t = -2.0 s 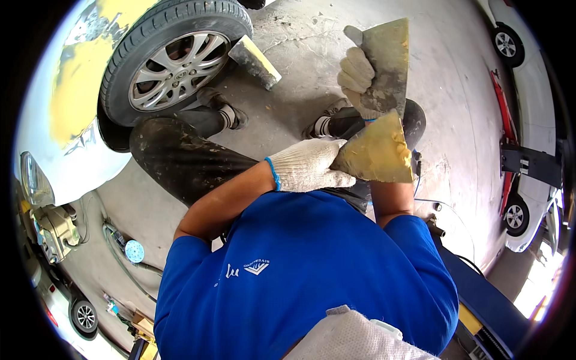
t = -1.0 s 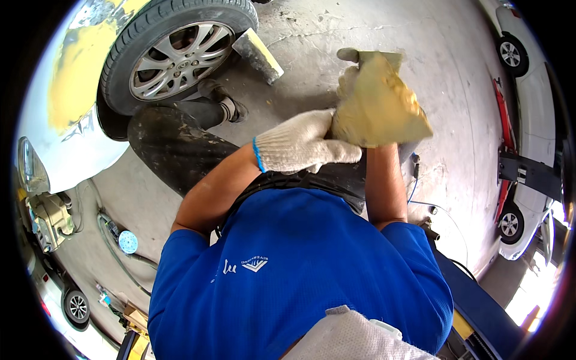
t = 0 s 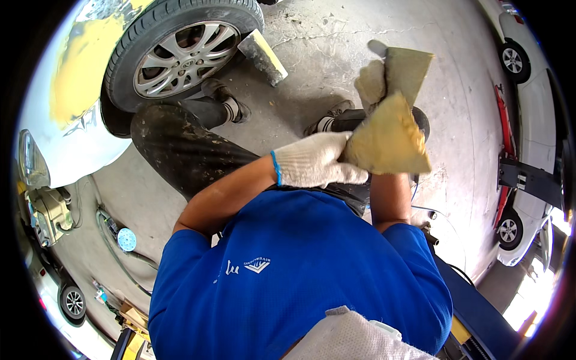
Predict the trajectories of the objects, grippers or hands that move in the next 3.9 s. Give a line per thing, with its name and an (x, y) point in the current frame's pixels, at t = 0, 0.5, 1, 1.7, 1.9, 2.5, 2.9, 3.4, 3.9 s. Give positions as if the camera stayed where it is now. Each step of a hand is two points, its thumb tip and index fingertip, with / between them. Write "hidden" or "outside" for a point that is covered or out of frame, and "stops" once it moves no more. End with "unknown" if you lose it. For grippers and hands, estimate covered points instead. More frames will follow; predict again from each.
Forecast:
triangular putty knife: (387, 141) (378, 124) (307, 95) (267, 57) (299, 81) (297, 76) (264, 45) (300, 93) (258, 39)
rectangular filler spreader: (405, 76) (399, 77) (372, 79) (331, 108) (359, 73) (360, 75) (351, 76) (345, 71) (316, 111)
left hand: (362, 178)/(366, 153) (358, 166)/(352, 147) (300, 131)/(294, 126) (287, 89)/(279, 104) (302, 113)/(296, 109) (303, 114)/(295, 118) (278, 80)/(271, 93) (293, 131)/(284, 130) (269, 79)/(264, 86)
right hand: (383, 69)/(374, 51) (367, 80)/(372, 71) (389, 60)/(387, 50) (338, 101)/(330, 86) (371, 59)/(371, 45) (374, 61)/(372, 47) (364, 58)/(361, 44) (355, 46)/(344, 36) (303, 95)/(288, 73)

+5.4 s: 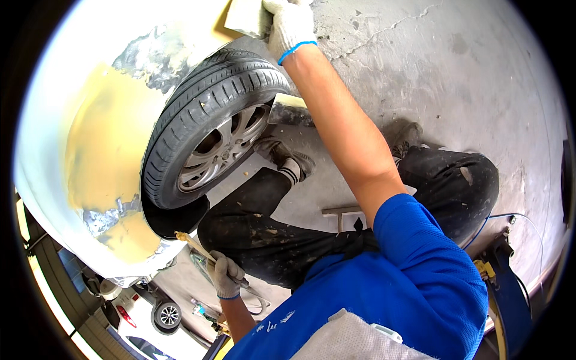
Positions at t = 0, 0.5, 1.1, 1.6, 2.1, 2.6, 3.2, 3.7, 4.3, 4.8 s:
rectangular filler spreader: (247, 17) (244, 19) (232, 20) (195, 33) hidden hidden hidden hidden hidden hidden
right hand: (270, 1)/outside (266, 1)/outside (261, 0)/outside (214, 9)/outside unknown

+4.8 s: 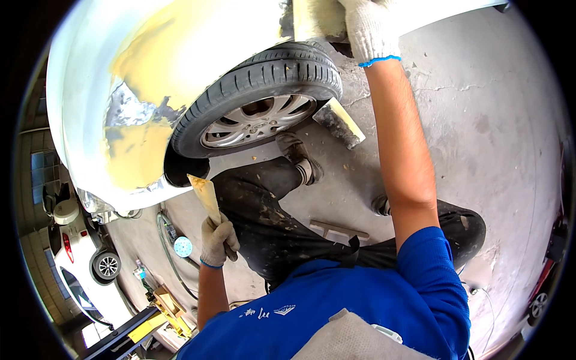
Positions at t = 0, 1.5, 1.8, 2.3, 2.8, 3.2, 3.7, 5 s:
triangular putty knife: (206, 195) (280, 192) (256, 207) (263, 205) (281, 198) (248, 206) (331, 231) (298, 208)
rectangular filler spreader: hidden (365, 224) (346, 223) (317, 245) (295, 222) (348, 223) (339, 244) (389, 192)
left hand: (228, 223)/(227, 227) (306, 234)/(302, 238) (320, 241)/(311, 228) (306, 236)/(321, 221) (306, 238)/(308, 244) (302, 231)/(303, 231) (343, 245)/(359, 231) (340, 246)/(334, 235)

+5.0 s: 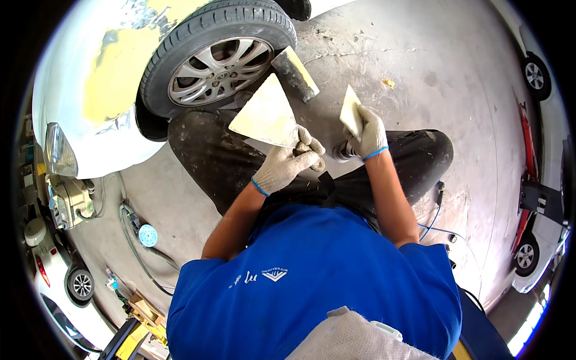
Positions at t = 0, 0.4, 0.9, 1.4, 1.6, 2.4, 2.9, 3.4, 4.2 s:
triangular putty knife: (267, 118) (268, 131) (295, 154) (287, 136) (273, 130) (293, 117) (282, 111) (272, 106) (265, 98)
rectangular filler spreader: (351, 112) (310, 154) (322, 149) (317, 151) (311, 141) (332, 137) (326, 129) (323, 133) (334, 127)
left hand: (313, 155)/(306, 142) (291, 134)/(312, 135) (340, 188)/(345, 163) (325, 170)/(328, 144) (316, 183)/(323, 173) (312, 169)/(318, 160) (314, 164)/(319, 154) (310, 152)/(314, 141) (304, 153)/(307, 140)
right hand: (361, 103)/(353, 103) (315, 137)/(311, 127) (329, 133)/(325, 125) (326, 135)/(322, 129) (323, 130)/(323, 121) (347, 125)/(342, 120) (337, 119)/(330, 111) (335, 124)/(328, 116) (345, 118)/(337, 109)

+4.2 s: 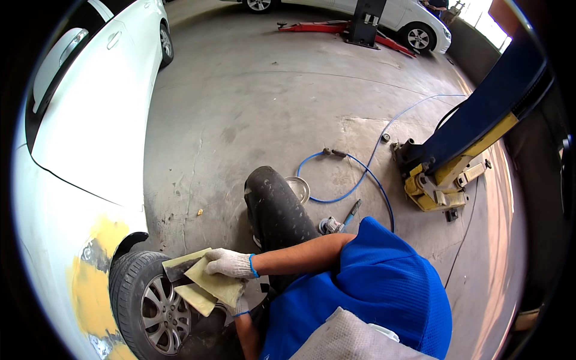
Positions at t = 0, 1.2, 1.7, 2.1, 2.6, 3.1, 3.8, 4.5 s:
triangular putty knife: (197, 298) (206, 307) (221, 303) (233, 300) (233, 300) (222, 296) stops
rectangular filler spreader: (216, 279) (217, 293) (216, 289) (231, 286) stops
left hand: (251, 286)/(243, 279) (262, 289)/(253, 282) (266, 286)/(256, 279) (270, 285)/(260, 278) (270, 285)/(258, 278) stops
right hand: (209, 271)/(206, 270) (208, 284)/(205, 282) (205, 280)/(203, 278) (220, 279)/(220, 276) stops

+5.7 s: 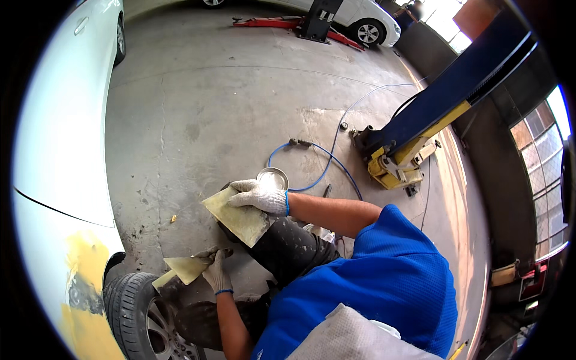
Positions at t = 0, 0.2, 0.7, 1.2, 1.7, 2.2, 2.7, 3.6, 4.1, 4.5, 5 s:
triangular putty knife: (186, 268) (183, 271) (183, 278) (185, 283) (188, 278) (190, 278) (212, 304) (206, 294) (215, 290) (214, 294) (216, 295)
rectangular filler spreader: (237, 215) (239, 225) (242, 224) (257, 210) (258, 205) (258, 206) (261, 292) (255, 293) (252, 289) (251, 289) (262, 287)
left hand: (219, 251)/(213, 250) (217, 253)/(208, 253) (212, 264)/(204, 265) (213, 272)/(201, 273) (215, 272)/(206, 273) (226, 271)/(220, 266) (250, 279)/(243, 277) (251, 273)/(237, 270) (251, 273)/(235, 269) (253, 274)/(234, 270) (265, 275)/(248, 263)
right hand: (230, 202)/(226, 201) (231, 211)/(226, 209) (237, 210)/(231, 204) (253, 194)/(246, 192) (257, 191)/(248, 187) (257, 189)/(249, 186) (254, 281)/(250, 279) (244, 283)/(237, 280) (246, 278)/(240, 273) (247, 279)/(239, 273) (252, 277)/(249, 275)

